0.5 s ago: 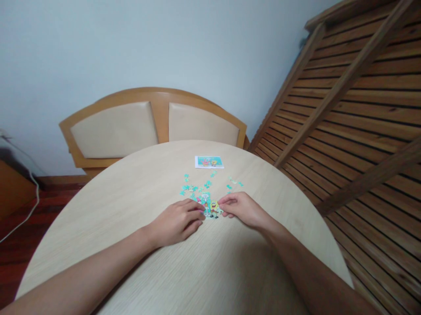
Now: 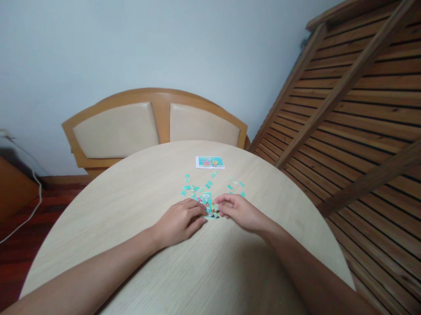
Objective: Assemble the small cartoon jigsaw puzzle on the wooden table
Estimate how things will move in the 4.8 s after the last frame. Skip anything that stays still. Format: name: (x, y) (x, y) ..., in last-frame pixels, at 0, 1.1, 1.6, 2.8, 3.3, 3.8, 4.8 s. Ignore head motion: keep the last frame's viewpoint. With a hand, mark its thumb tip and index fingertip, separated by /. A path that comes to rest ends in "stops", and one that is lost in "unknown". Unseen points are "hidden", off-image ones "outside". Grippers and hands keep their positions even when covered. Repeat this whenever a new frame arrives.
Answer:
partly assembled cartoon jigsaw puzzle: (207, 207) (208, 207) (208, 208) (208, 208) (210, 210) (211, 213) (211, 215)
left hand: (206, 220)/(209, 218) (194, 211)/(196, 215) (194, 214)/(195, 217) (192, 202)/(196, 200) (193, 201)/(194, 201) (199, 220)/(207, 213) (201, 222)/(209, 213)
right hand: (214, 208)/(212, 207) (208, 222)/(199, 213) (208, 224)/(198, 217) (210, 228)/(200, 220) (208, 214)/(204, 203) (218, 198)/(217, 190) (221, 180)/(215, 174)

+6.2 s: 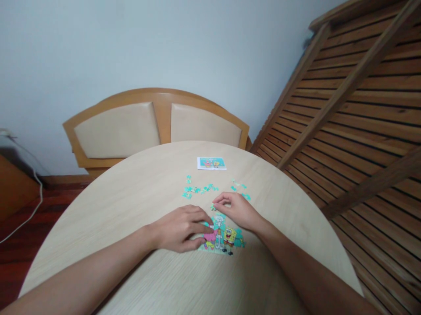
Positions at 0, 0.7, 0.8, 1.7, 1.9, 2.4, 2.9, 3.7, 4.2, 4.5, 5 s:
small turquoise puzzle piece: (214, 207) (213, 214) (213, 214) (214, 216) hidden hidden hidden hidden hidden hidden hidden
small turquoise puzzle piece: (216, 188) (216, 188) (216, 188) (216, 188) (216, 188) (216, 188) (219, 192) (224, 198) (212, 211) (207, 213) (207, 214)
left hand: (205, 241)/(217, 237) (204, 242)/(216, 237) (204, 243)/(216, 237) (204, 243)/(217, 233) (204, 235)/(214, 225) (196, 208)/(201, 200) (197, 209)/(204, 202) (209, 259)/(217, 254) (209, 261)/(212, 253) stops
right hand: (214, 205)/(213, 205) (213, 210)/(210, 210) (213, 210)/(209, 211) (214, 215)/(212, 215) (213, 210)/(211, 209) (222, 200)/(219, 184) (217, 201)/(212, 187) (224, 201)/(221, 198) (212, 208)/(207, 200) (209, 214)/(203, 208) (209, 215)/(203, 208)

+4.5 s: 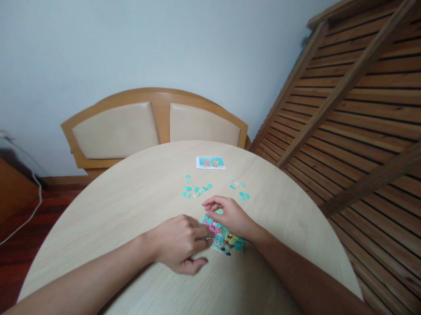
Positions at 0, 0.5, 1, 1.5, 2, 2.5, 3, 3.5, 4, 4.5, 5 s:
partly assembled cartoon jigsaw puzzle: (221, 234) (221, 233) (221, 233) (221, 233) (221, 233) (218, 229) (206, 209) stops
left hand: (207, 261)/(209, 253) (206, 261)/(209, 253) (207, 261)/(209, 253) (206, 260)/(212, 252) (205, 259)/(215, 251) (205, 254)/(211, 248) (202, 226)/(201, 227) (203, 230)/(209, 222) stops
right hand: (208, 213)/(202, 207) (209, 214)/(202, 207) (210, 215)/(202, 209) (210, 215)/(204, 214) (243, 186)/(238, 183) (228, 191)/(226, 185) (225, 199)/(227, 202) (228, 201)/(220, 195) (228, 202)/(220, 202) (220, 212)/(216, 208) (221, 214)/(217, 209)

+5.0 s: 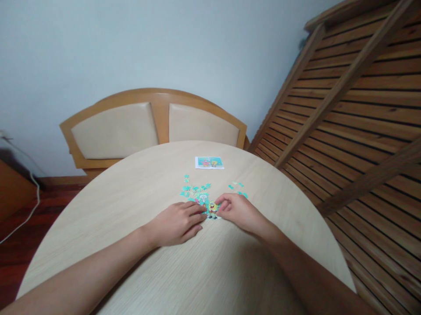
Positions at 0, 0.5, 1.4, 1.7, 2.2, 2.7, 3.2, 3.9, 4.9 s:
partly assembled cartoon jigsaw puzzle: (203, 207) (204, 207) (211, 222) (218, 236) (219, 237) (219, 237) (219, 237) (219, 237) (221, 218)
small turquoise puzzle piece: hidden hidden hidden hidden hidden (193, 197) (196, 203) (198, 204) (198, 213)
left hand: (201, 227)/(208, 221) (201, 227)/(208, 221) (207, 247)/(215, 240) (211, 259)/(224, 253) (192, 202)/(196, 200) (192, 201)/(194, 196) (193, 202)/(199, 200) (195, 203)/(199, 197) (195, 217)/(205, 211)
right hand: (219, 213)/(215, 208) (220, 213)/(215, 209) (233, 202)/(232, 198) (234, 201)/(232, 200) (234, 199)/(232, 200) (234, 200)/(230, 200) (234, 204)/(230, 202) (218, 229)/(216, 215) (220, 212)/(220, 203)

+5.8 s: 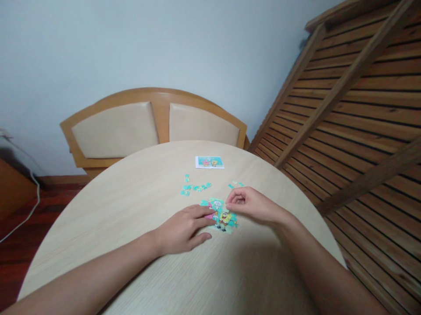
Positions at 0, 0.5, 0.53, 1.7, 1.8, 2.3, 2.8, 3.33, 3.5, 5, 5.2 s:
partly assembled cartoon jigsaw puzzle: (216, 215) (209, 213) (209, 213) (210, 217) (210, 220) (217, 227) (218, 228) (222, 231) (223, 232) (219, 228) (218, 228)
small turquoise puzzle piece: hidden hidden hidden (229, 196) (229, 196) (231, 199) (228, 198) (225, 200) (224, 202) (225, 210) (225, 211)
left hand: (210, 237)/(220, 225) (204, 226)/(210, 224) (204, 226)/(210, 224) (204, 232)/(210, 228) (205, 235)/(211, 229) (208, 246)/(216, 240) (206, 244)/(215, 241) (206, 252)/(219, 249) (207, 253)/(219, 250) (205, 249)/(212, 246) (205, 248)/(213, 246)
right hand: (224, 208)/(227, 208) (229, 223)/(229, 223) (229, 223)/(229, 223) (232, 197)/(231, 195) (232, 198)/(230, 196) (234, 199)/(233, 199) (230, 198)/(225, 198) (226, 198)/(224, 198) (223, 201)/(223, 199) (229, 211)/(225, 211) (229, 210)/(226, 212)

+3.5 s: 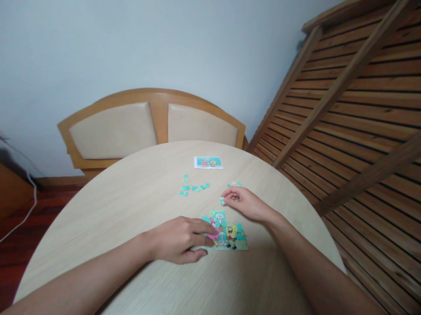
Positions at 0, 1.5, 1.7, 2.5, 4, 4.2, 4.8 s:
small turquoise puzzle piece: (222, 202) (224, 211) (223, 212) hidden hidden hidden hidden
left hand: (206, 254)/(217, 251) (203, 249)/(211, 247) (204, 249)/(211, 246) (187, 199)/(190, 195) (198, 211)/(202, 197) (197, 211)/(202, 197) (203, 231)/(212, 216)
right hand: (222, 201)/(221, 200) (228, 211)/(223, 211) (228, 211)/(224, 212) (231, 196)/(230, 198) (212, 198)/(205, 187) (210, 203)/(201, 193) (230, 201)/(222, 200)

